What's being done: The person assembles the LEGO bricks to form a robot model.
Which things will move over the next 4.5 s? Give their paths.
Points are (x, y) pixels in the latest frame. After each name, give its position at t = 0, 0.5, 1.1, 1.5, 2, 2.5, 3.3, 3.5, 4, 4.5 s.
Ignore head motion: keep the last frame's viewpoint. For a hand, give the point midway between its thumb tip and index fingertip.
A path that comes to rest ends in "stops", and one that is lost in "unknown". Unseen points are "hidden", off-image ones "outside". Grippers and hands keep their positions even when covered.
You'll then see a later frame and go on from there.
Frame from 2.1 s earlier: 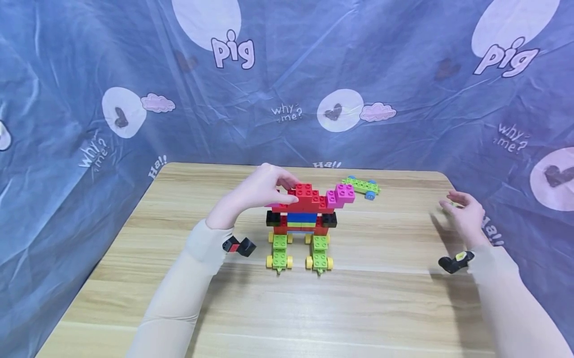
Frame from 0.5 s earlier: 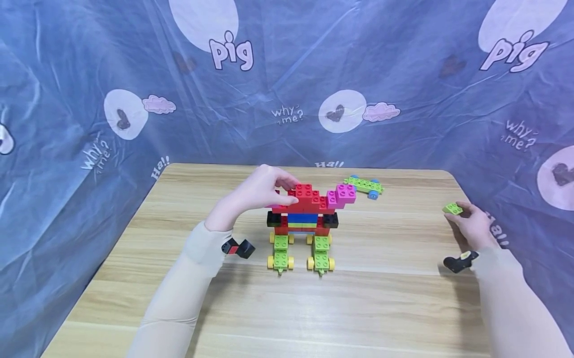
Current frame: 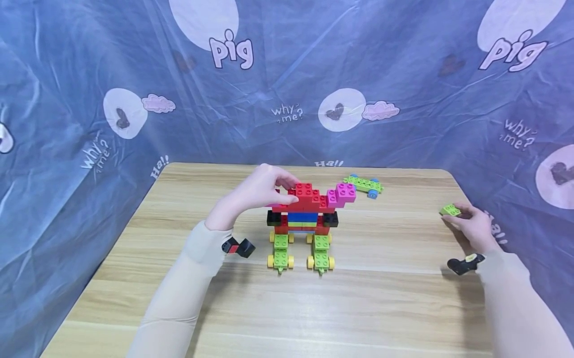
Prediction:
lime green square brick: (450, 211) (444, 206) (424, 175) (393, 155) (346, 153) (320, 162) (306, 181) stops
right hand: (457, 212) (453, 206) (431, 176) (399, 155) (350, 154) (323, 162) (310, 182) stops

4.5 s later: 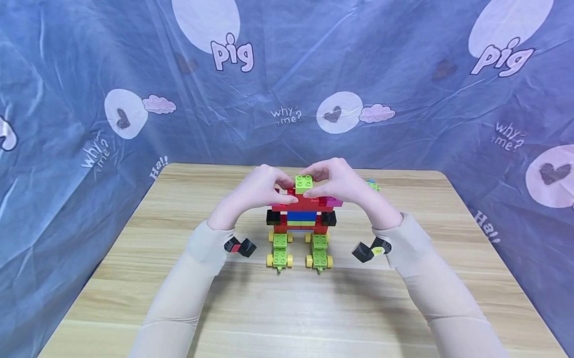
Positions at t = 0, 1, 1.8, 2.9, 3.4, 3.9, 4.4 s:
right hand: (307, 185) (307, 186) (306, 186) (307, 186) (311, 183) (343, 159) (367, 159)

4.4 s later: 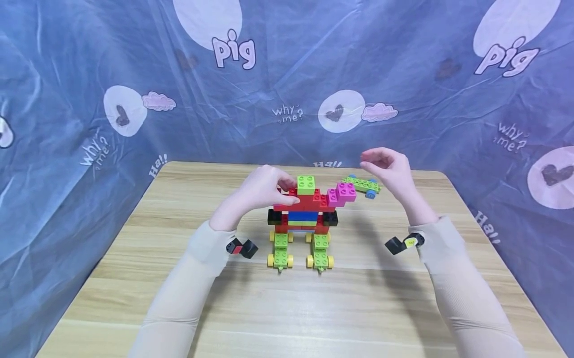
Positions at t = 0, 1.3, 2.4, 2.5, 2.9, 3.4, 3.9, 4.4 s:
green car base with blue wheels: (361, 185) (361, 185) (363, 180) (363, 181) (363, 184) (366, 189) (382, 178) (391, 154)
left hand: (303, 195) (304, 196) (304, 195) (304, 195) (304, 196) (304, 196) (304, 195) (299, 178)
right hand: (370, 159) (377, 182) (371, 185) (371, 185) (370, 188) (372, 190) (375, 178) (371, 156)

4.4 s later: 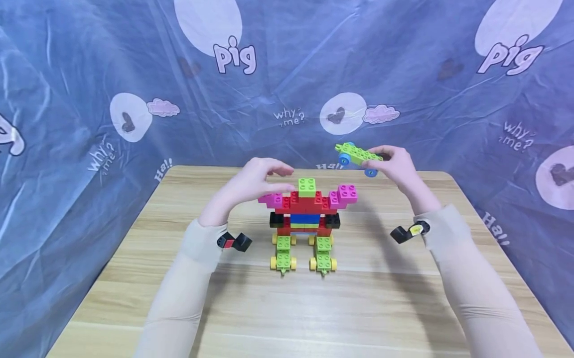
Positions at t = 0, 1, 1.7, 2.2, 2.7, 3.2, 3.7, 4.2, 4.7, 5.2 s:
green car base with blue wheels: (359, 155) (311, 161) (307, 173) (306, 176) stops
left hand: (299, 181) (308, 149) (311, 170) (310, 175) stops
right hand: (372, 157) (324, 161) (318, 173) (316, 176) stops

